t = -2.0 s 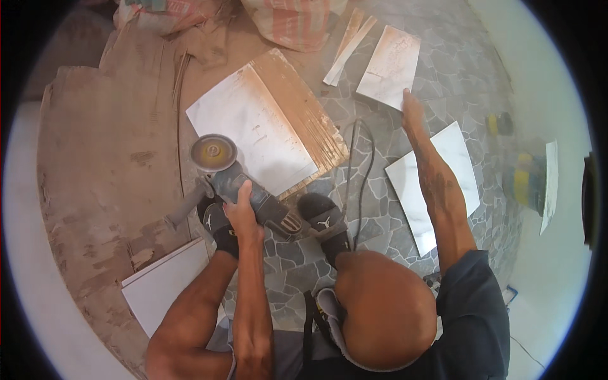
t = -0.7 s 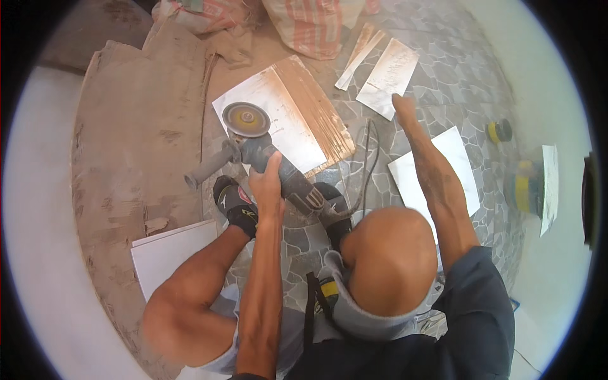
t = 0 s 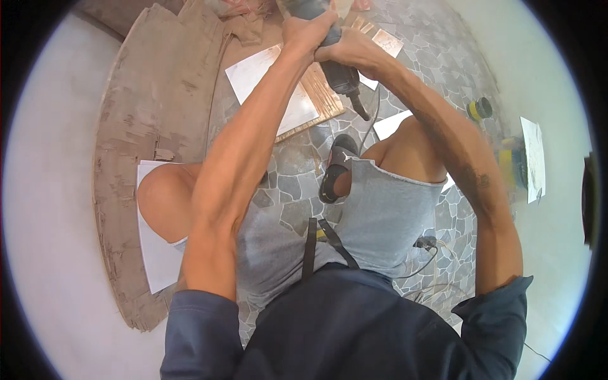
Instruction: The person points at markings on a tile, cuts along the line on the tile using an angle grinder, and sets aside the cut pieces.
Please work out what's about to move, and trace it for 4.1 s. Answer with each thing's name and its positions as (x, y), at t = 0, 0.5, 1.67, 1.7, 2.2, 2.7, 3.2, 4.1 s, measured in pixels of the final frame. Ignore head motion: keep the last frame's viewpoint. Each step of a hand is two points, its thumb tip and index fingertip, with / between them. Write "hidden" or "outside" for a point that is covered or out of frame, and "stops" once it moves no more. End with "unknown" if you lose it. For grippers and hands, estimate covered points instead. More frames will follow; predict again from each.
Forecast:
angle grinder: (323, 38) (367, 35) (409, 37) (411, 38) (421, 43) (401, 39) (401, 39) (336, 18)
large white marble-look tile: (266, 90) (266, 90) (279, 84) (280, 83) (275, 85) (265, 89) (266, 91) (269, 76)
left hand: (338, 16)/(327, 23) (246, 72)/(237, 88) (263, 84)/(266, 89) (265, 86)/(268, 90) (273, 98)/(278, 100) (274, 105)/(277, 106) (278, 107)/(285, 113) (306, 12)/outside
right hand: (314, 57)/(318, 53) (360, 47)/(366, 52) (403, 47)/(402, 57) (406, 47)/(403, 57) (410, 50)/(409, 60) (400, 47)/(399, 58) (404, 47)/(402, 58) (332, 32)/(333, 38)

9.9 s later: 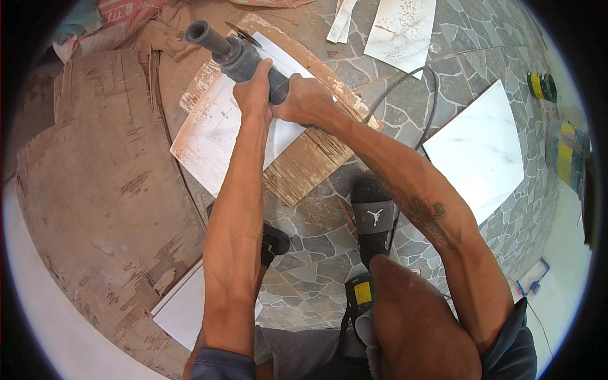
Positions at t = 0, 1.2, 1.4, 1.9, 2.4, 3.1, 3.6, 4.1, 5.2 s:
angle grinder: (250, 69) (258, 75) (258, 76) (261, 78) (264, 81) (270, 85) (276, 88) (278, 92) (286, 101)
left hand: (270, 61)/(265, 68) (277, 67)/(274, 73) (278, 69)/(275, 74) (280, 71)/(278, 76) (284, 73)/(280, 78) (289, 77)/(285, 81) (293, 81)/(289, 84) (299, 84)/(292, 87) (307, 93)/(300, 94)
right hand: (267, 108)/(297, 92) (277, 116)/(305, 100) (276, 118)/(306, 101) (280, 122)/(310, 103) (282, 124)/(313, 106) (289, 129)/(318, 110) (295, 132)/(322, 113) (304, 136)/(325, 118) (306, 144)/(331, 127)

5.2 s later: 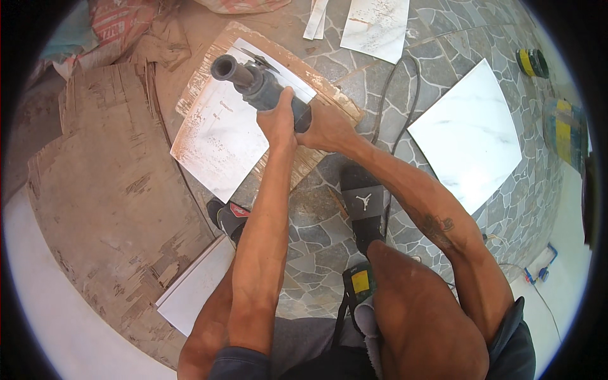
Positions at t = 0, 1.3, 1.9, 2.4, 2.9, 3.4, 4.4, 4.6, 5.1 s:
angle grinder: (272, 97) (287, 104) (291, 109) (296, 112) (304, 117) (306, 120) (323, 131) (326, 135) (289, 106)
left hand: (290, 88)/(285, 90) (303, 96)/(296, 98) (310, 101)/(302, 101) (315, 104)/(307, 103) (322, 109)/(309, 106) (325, 113)/(310, 109) (339, 123)/(323, 121) (342, 127)/(328, 127) (310, 100)/(297, 100)
right hand: (292, 136)/(317, 118) (312, 144)/(329, 126) (317, 149)/(337, 130) (323, 153)/(341, 133) (330, 157)/(347, 137) (333, 162)/(350, 139) (345, 172)/(360, 146) (349, 176)/(364, 152) (318, 149)/(336, 126)

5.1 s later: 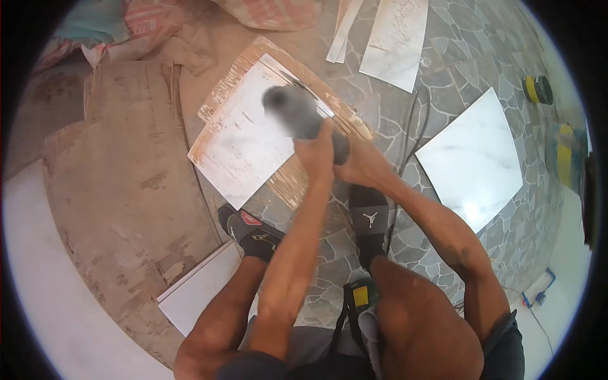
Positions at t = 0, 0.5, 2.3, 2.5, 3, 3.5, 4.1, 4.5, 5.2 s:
angle grinder: (309, 123) (259, 82) (267, 88) (273, 95) (284, 105) (294, 114) (311, 127) (318, 133) (335, 148)
left hand: (329, 120)/(316, 119) (273, 75)/(270, 78) (284, 82)/(281, 90) (292, 87)/(288, 95) (302, 98)/(297, 103) (314, 110)/(309, 113) (330, 121)/(322, 123) (336, 128)/(328, 128) (352, 142)/(340, 140)
right hand: (333, 167)/(350, 147) (274, 118)/(299, 101) (286, 125)/(308, 108) (292, 132)/(314, 115) (310, 144)/(326, 131) (312, 154)/(334, 139) (333, 167)/(350, 148) (340, 174)/(356, 155) (353, 186)/(369, 165)

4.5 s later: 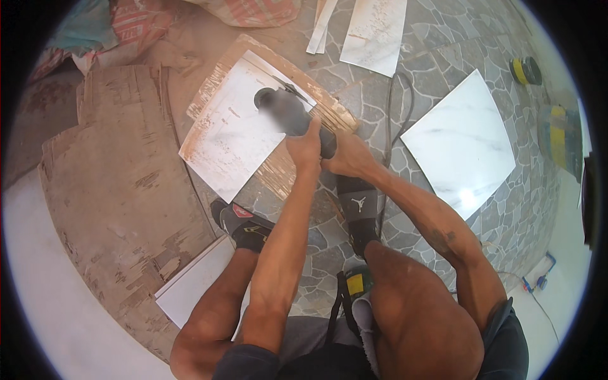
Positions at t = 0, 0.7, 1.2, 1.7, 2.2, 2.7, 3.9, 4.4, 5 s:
angle grinder: (299, 123) (317, 137) (298, 137) (271, 96) (160, 151) (223, 14) (327, 14) (354, 19) (300, 53)
large white marble-look tile: (243, 123) (243, 123) (243, 123) (243, 123) (243, 123) (243, 123) (174, 153) (192, 342) (222, 327)
left hand: (317, 117)/(310, 119) (334, 130)/(322, 129) (311, 133)/(301, 129) (285, 78)/(275, 78) (79, 165)/(151, 119) (202, 182)/(205, 190) (149, 171)/(156, 165) (172, 335)/(170, 330) (216, 332)/(214, 325)
right hand: (324, 162)/(339, 142) (337, 174)/(353, 152) (322, 184)/(335, 152) (316, 173)/(334, 129) (203, 258)/(235, 179) (319, 96)/(342, 57) (372, 104)/(385, 72) (392, 107)/(401, 82) (349, 139)/(371, 98)

